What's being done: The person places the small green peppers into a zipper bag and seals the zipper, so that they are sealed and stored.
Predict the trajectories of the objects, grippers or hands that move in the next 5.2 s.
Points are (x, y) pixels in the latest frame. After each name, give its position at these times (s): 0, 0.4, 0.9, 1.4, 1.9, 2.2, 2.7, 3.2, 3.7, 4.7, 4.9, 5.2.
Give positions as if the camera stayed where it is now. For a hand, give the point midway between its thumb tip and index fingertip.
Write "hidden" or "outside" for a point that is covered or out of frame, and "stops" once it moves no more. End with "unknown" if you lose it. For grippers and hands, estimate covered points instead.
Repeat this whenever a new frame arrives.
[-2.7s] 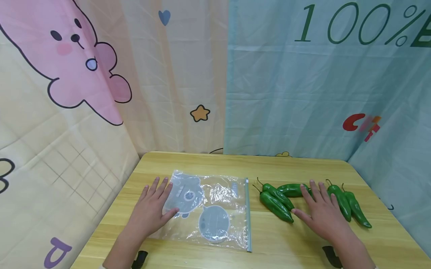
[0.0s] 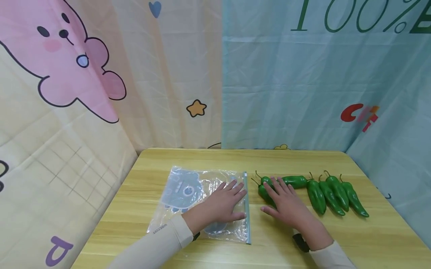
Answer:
clear zipper bag with blue cartoon print: (201, 202) (201, 202) (202, 203) (201, 203) (200, 203) (199, 202) (195, 202) (189, 203) stops
left hand: (245, 204) (252, 205) (251, 203) (250, 204) (246, 205) (243, 205) (241, 206) (236, 206) (232, 206) (228, 206) stops

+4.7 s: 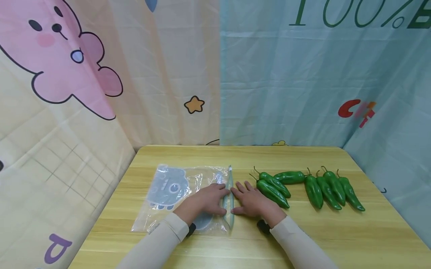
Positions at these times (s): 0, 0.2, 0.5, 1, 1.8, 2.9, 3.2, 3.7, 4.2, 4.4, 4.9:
left hand: (226, 202) (227, 202) (227, 201) (228, 196) (223, 196) (215, 189) (212, 189) (205, 186) (200, 186) stops

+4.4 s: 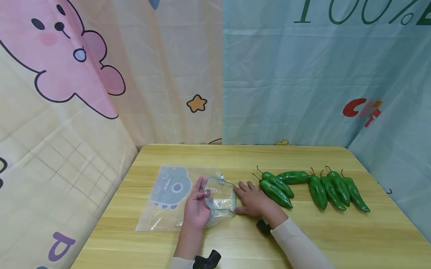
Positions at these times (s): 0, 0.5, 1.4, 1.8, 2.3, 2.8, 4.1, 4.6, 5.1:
small green pepper: (275, 194) (275, 194) (275, 194) (275, 194) (275, 194) (273, 195) (267, 195) stops

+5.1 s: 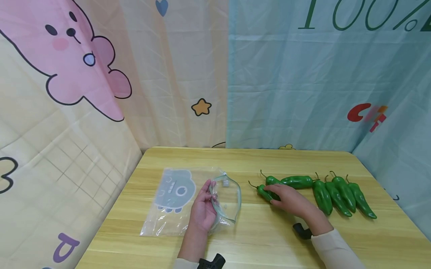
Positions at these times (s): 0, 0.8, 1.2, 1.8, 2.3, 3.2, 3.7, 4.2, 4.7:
small green pepper: (270, 197) (267, 193) (267, 192) (265, 190) (265, 186) (257, 186) (251, 187) (244, 187) (236, 189)
right hand: (266, 197) (265, 191) (264, 189) (264, 185) (266, 181) (259, 180) (253, 180) (246, 181) (239, 182)

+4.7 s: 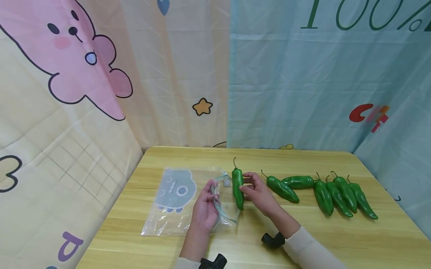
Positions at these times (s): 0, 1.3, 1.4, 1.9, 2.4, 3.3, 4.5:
small green pepper: (238, 188) (229, 199) (229, 200) (229, 203) (227, 207) stops
right hand: (240, 181) (230, 190) (230, 191) (229, 194) (228, 197) stops

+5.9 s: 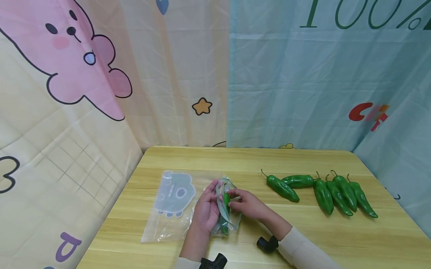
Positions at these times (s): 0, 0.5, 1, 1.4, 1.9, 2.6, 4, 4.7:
small green pepper: (283, 188) (283, 188) (283, 188) (283, 188) (283, 188) (283, 188) (279, 192) (267, 191)
right hand: (225, 201) (225, 201) (231, 195) (241, 189) (260, 180) (281, 179) (274, 184) (264, 180)

